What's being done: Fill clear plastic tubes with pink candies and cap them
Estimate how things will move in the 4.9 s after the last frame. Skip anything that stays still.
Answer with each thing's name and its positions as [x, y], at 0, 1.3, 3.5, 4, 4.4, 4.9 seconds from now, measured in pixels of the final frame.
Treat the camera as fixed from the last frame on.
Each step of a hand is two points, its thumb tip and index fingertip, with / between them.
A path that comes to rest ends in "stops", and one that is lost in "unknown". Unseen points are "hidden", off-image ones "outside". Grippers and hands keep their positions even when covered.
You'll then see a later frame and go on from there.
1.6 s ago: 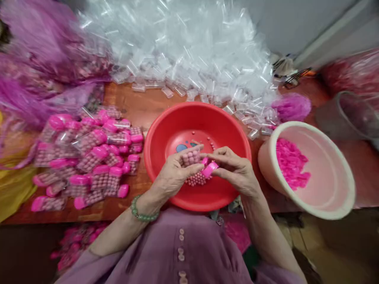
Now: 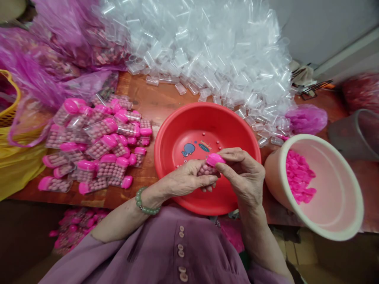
red plastic basin: [207, 158] [207, 158] [197, 162] [187, 163] [194, 160] [199, 159]
left hand: [225, 179]/[214, 183] [224, 170]/[212, 182] [168, 143]/[159, 124] [159, 140]/[151, 121] [157, 137]/[148, 117] [188, 142]/[189, 131]
right hand: [216, 164]/[220, 158] [196, 182]/[211, 149] [259, 115]/[254, 116] [230, 118]/[233, 114] [237, 111]/[235, 111] [188, 154]/[177, 127]

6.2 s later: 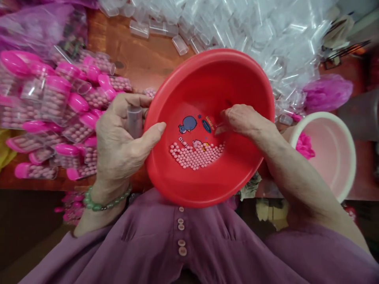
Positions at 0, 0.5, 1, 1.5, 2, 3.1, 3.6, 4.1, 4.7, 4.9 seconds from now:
red plastic basin: [209, 129] [217, 124] [212, 123] [217, 137] stops
clear plastic tube: [206, 147] [210, 153] [177, 158] [199, 131] [207, 123] [213, 134] [227, 153] [230, 151] [247, 164] [240, 163]
clear plastic tube: [135, 121] [151, 117] [145, 114] hidden hidden hidden hidden [204, 125] stops
pink plastic cap: hidden hidden hidden hidden hidden hidden hidden hidden [312, 161] [269, 153]
left hand: [167, 124]/[153, 103] [184, 124]/[177, 99] [171, 111]/[162, 99] [189, 125]/[198, 94] [211, 131]/[217, 129] [222, 151]/[226, 137] [227, 179]/[243, 142] [243, 156]/[234, 143] [273, 178]/[262, 164] [265, 177]/[247, 164]

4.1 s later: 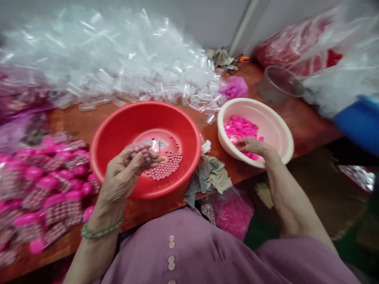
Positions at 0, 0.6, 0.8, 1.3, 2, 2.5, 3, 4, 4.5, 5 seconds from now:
clear plastic tube: [140, 153] [169, 157] [164, 159] [149, 160] [134, 160] [139, 159] [155, 173] [150, 164] [155, 164] [143, 158]
pink plastic cap: hidden [213, 135] [179, 143] [161, 148] [145, 158] [152, 144] [154, 160] [158, 156] [158, 157] [145, 145]
left hand: [146, 152]/[148, 147] [187, 157]/[184, 153] [182, 160]/[172, 157] [163, 160]/[162, 155] [151, 159]/[148, 152] [150, 160]/[157, 155] [168, 175]/[169, 185] [159, 165]/[163, 176] [160, 165]/[163, 178] [139, 131]/[153, 155]
right hand: [239, 146]/[239, 146] [214, 137]/[217, 124] [179, 146]/[184, 131] [162, 148]/[161, 138] [154, 162]/[136, 153] [152, 153]/[142, 138] [153, 165]/[147, 154] [154, 180]/[151, 147] [158, 174]/[152, 148] [141, 169]/[132, 136]

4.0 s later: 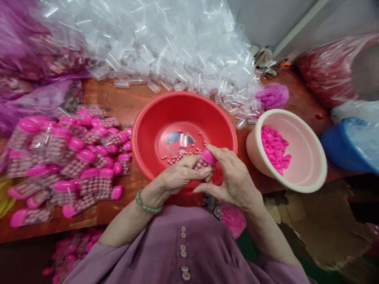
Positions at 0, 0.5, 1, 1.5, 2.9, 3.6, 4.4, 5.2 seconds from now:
red plastic basin: [184, 143] [184, 143] [184, 143] [184, 143] [192, 145] [195, 123] [192, 125] [194, 121]
clear plastic tube: [201, 165] [204, 165] [194, 156] [96, 125] hidden hidden hidden hidden
clear plastic tube: [184, 140] [184, 140] [184, 140] [184, 140] [183, 140] [199, 135] [202, 142] [195, 152]
pink plastic cap: [208, 157] [209, 159] [199, 144] [102, 116] hidden hidden hidden hidden
left hand: [219, 170]/[209, 178] [223, 171]/[210, 180] [194, 128]/[201, 154] [92, 111]/[115, 121] [154, 154]/[142, 141] [158, 155]/[143, 128] [159, 157]/[147, 130] [168, 140]/[159, 112]
right hand: [197, 179]/[203, 147] [199, 174]/[205, 149] [186, 165]/[194, 134] [197, 129]/[194, 114] [185, 144]/[185, 144] [200, 141]/[197, 138] [200, 147]/[199, 135] [196, 151]/[196, 154]

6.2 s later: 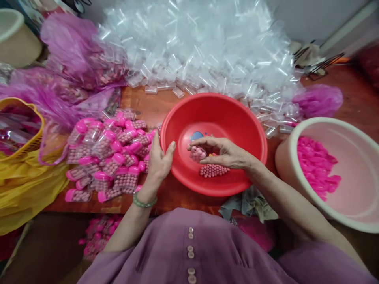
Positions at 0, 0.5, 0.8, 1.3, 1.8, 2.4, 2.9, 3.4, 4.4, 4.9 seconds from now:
clear plastic tube: [198, 153] [204, 154] [201, 160] [199, 156] [202, 154] [202, 158] [202, 155] [202, 154] [201, 152] [208, 155]
left hand: [178, 142]/[164, 127] [213, 162]/[212, 147] [211, 171]/[212, 158] [206, 164]/[206, 156] [210, 172]/[216, 150] [210, 171]/[215, 161] [216, 167]/[212, 158] [217, 167]/[210, 158] [199, 169]/[213, 146] [214, 166]/[220, 147]
right hand: [200, 164]/[189, 148] [212, 161]/[200, 144] [212, 163]/[213, 156] [203, 171]/[201, 147] [204, 164]/[202, 146] [203, 168]/[207, 149] [198, 162]/[204, 148] [196, 159]/[209, 150] [306, 152]/[312, 162] unknown

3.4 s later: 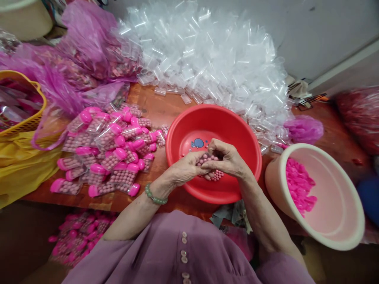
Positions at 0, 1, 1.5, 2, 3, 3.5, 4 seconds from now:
clear plastic tube: [207, 161] [207, 159] [216, 163] [213, 157] [203, 161] [205, 162] [208, 163]
pink plastic cap: hidden hidden hidden [323, 192] [222, 168] [219, 170] [220, 150]
left hand: [222, 175]/[214, 165] [204, 175]/[219, 155] [220, 174]/[227, 157] [218, 167]/[223, 153] [218, 175]/[211, 157] [220, 174]/[214, 157] [219, 171]/[220, 164]
right hand: [201, 165]/[213, 157] [293, 172]/[298, 181] unknown

